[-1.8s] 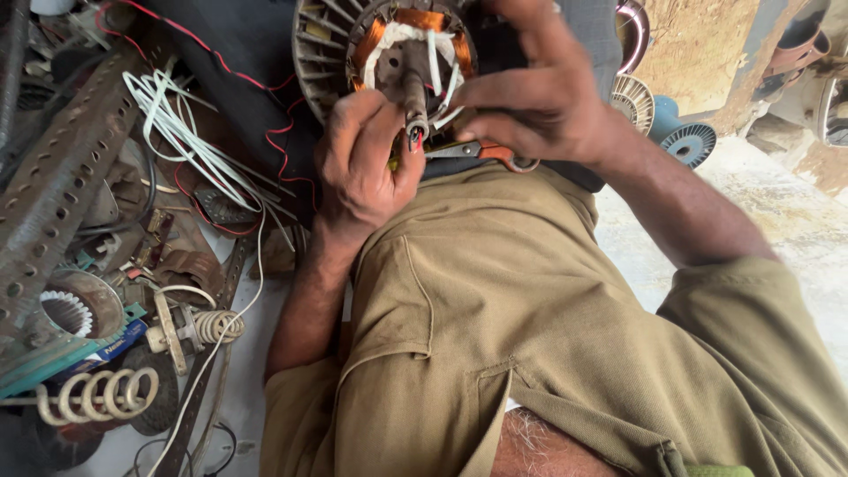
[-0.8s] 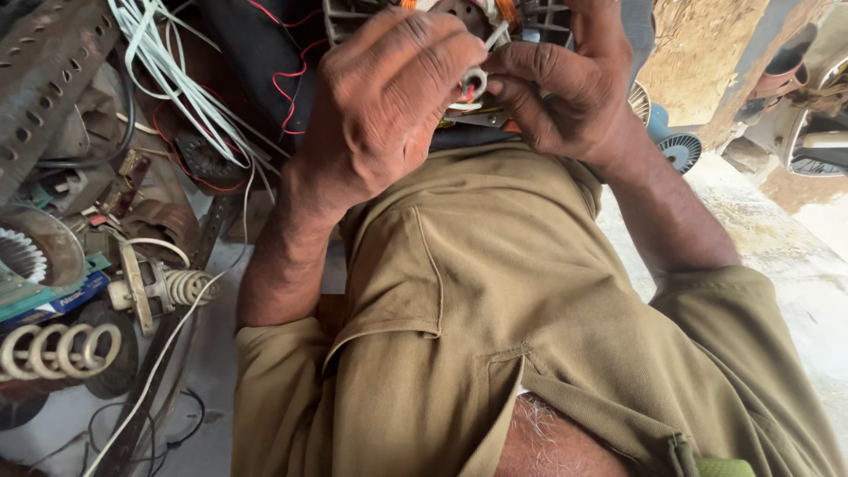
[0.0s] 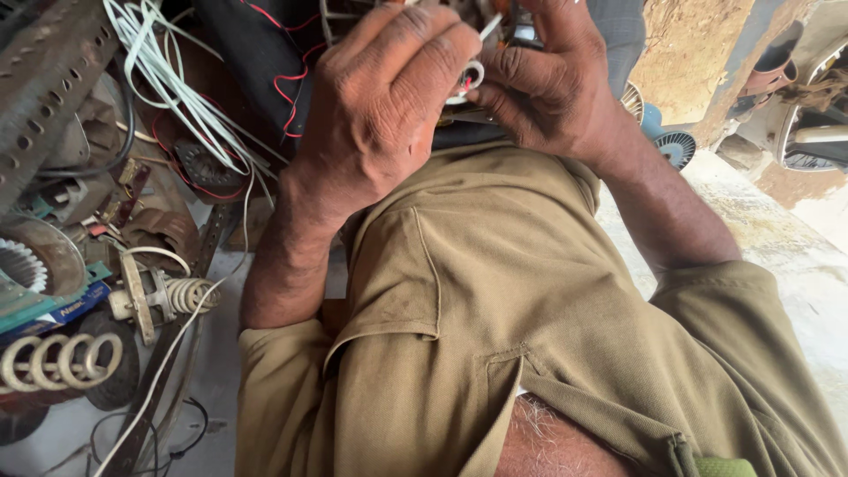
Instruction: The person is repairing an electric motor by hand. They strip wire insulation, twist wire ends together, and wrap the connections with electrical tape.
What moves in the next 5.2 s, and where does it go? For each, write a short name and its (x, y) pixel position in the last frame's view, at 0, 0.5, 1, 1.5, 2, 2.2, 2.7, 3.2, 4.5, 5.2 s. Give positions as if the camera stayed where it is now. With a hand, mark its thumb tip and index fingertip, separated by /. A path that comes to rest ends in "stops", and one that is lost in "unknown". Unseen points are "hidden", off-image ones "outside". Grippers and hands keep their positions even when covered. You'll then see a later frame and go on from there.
copper-wound motor stator with shaft and lead wires: (464, 20) outside (471, 3) (452, 7) (459, 13) (456, 14) (457, 14) (455, 15) (452, 15) (456, 9)
left hand: (458, 72)/(473, 35) (472, 61)/(472, 17) (461, 52)/(462, 44) (431, 67)/(441, 57) (456, 74)/(450, 58) (445, 59)/(439, 61) (444, 62)/(440, 63) (450, 67)/(453, 47) (447, 62)/(451, 49) (449, 63)/(464, 38)
right hand: (464, 100)/(470, 50) (457, 108)/outside (469, 86)/(486, 24) (477, 69)/(486, 40) (464, 82)/(494, 42) (468, 77)/(487, 52) (502, 52)/(494, 35) (464, 66)/(481, 47) (496, 66)/(487, 50) (499, 49)/(494, 37)

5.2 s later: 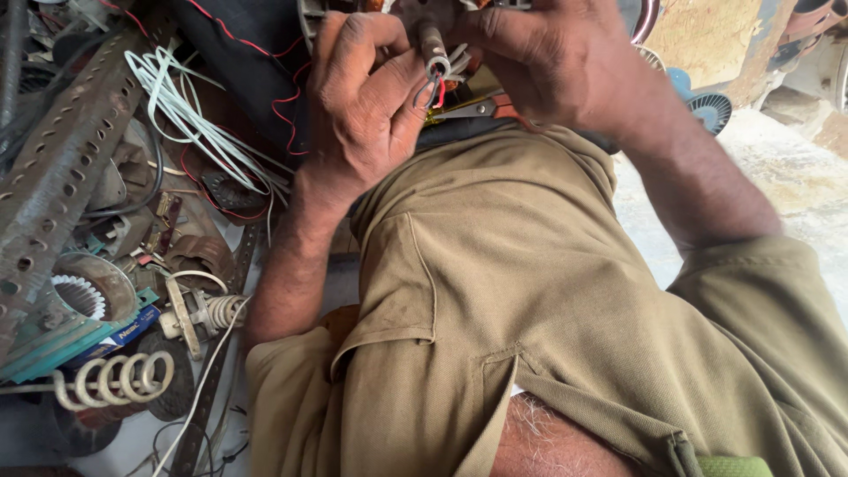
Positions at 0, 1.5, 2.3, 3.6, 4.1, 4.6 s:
copper-wound motor stator with shaft and lead wires: (427, 20) (409, 8) (410, 15) (410, 29) (403, 26) (401, 28)
left hand: (429, 72)/(437, 46) (417, 64)/(402, 51) (440, 72)/(426, 65) (419, 91)/(420, 65) (409, 88)/(414, 63) (414, 76)/(413, 64)
right hand: (476, 52)/(466, 42) (433, 84)/(436, 40) (489, 24)/(489, 2) (453, 89)/(450, 53) (456, 89)/(449, 56) (455, 89)/(451, 60)

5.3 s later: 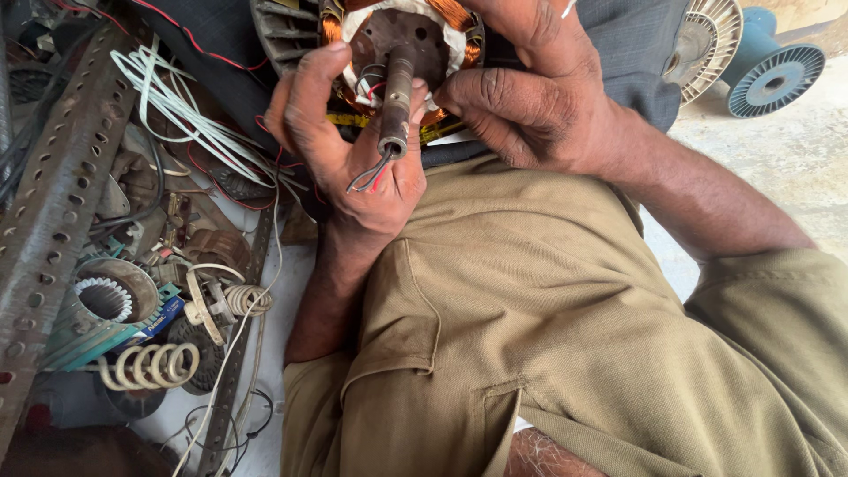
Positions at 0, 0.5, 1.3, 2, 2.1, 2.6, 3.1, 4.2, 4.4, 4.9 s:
copper-wound motor stator with shaft and lead wires: (399, 49) (399, 48) (401, 48) (410, 44) (412, 41) (417, 39) (416, 38) (417, 44) stops
left hand: (416, 96)/(411, 82) (412, 102)/(398, 68) (422, 96)/(417, 77) (390, 108)/(391, 96) (396, 109)/(394, 96) (391, 93)/(391, 86) (381, 104)/(385, 92) (357, 113)/(364, 97) (383, 118)/(378, 102) (412, 112)/(401, 101)
right hand: (460, 104)/(454, 81) (451, 106)/(458, 76) (456, 108)/(449, 70) (415, 117)/(399, 76) (421, 118)/(412, 85) (441, 105)/(436, 81) (431, 110)/(434, 76) (433, 99)/(430, 76) (429, 100)/(432, 78) (433, 115)/(427, 81)

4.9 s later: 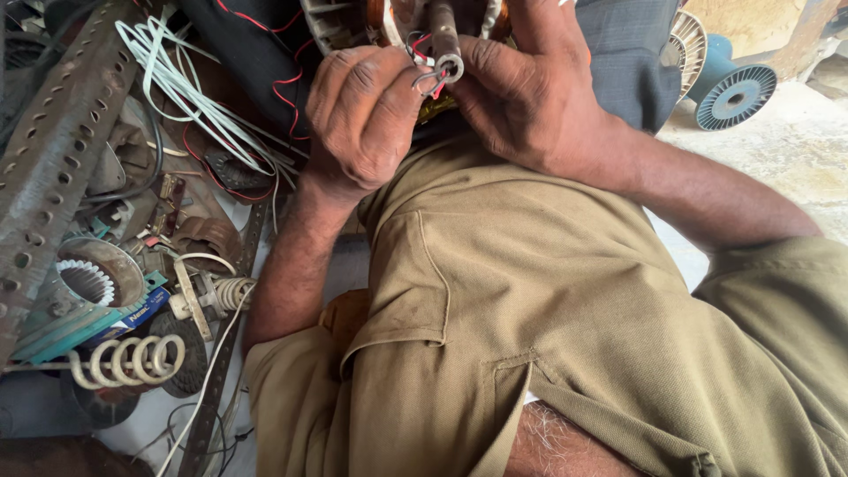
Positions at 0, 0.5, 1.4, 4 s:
copper-wound motor stator with shaft and lead wires: (439, 13) (443, 7) outside outside
left hand: (431, 78)/(424, 64) (410, 57)/(426, 42) (374, 50)/(358, 5) unknown
right hand: (450, 83)/(450, 43) (459, 76)/(450, 36) (440, 64)/(439, 35) (499, 30)/outside

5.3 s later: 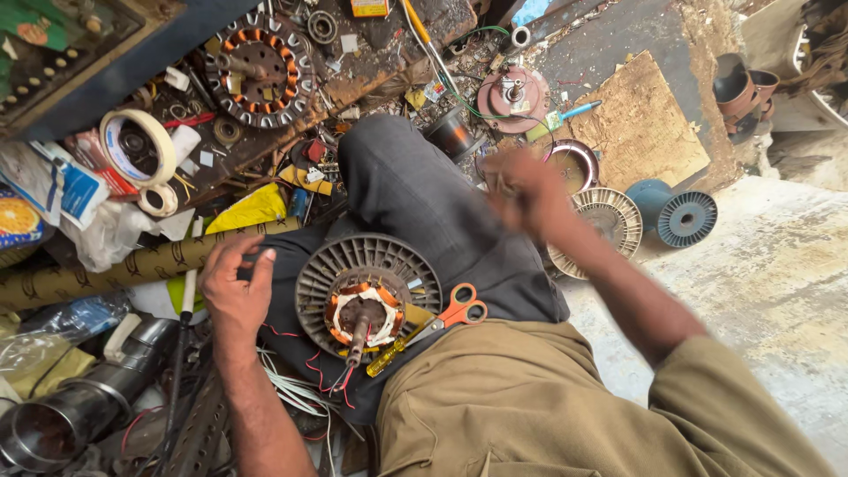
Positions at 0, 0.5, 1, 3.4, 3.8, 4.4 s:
small tan strip of insulating tape: hidden hidden hidden hidden (347, 404) (418, 367)
left hand: (269, 250)/(259, 235) (260, 275)/(250, 261) (303, 232)/(277, 207) unknown

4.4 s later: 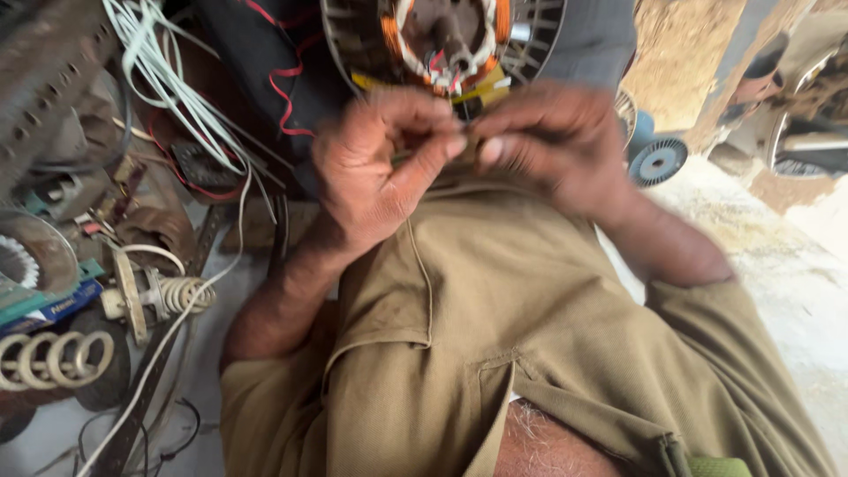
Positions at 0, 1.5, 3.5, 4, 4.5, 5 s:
small tan strip of insulating tape: (469, 143) (414, 95) hidden hidden hidden (457, 140)
left hand: (461, 135)/(441, 107) (404, 118)/(405, 98) unknown
right hand: (481, 144)/(483, 135) (495, 98)/(515, 71) (507, 73)/(523, 32) (522, 60)/(537, 27) (502, 153)/(500, 118) (464, 149)/(466, 130)

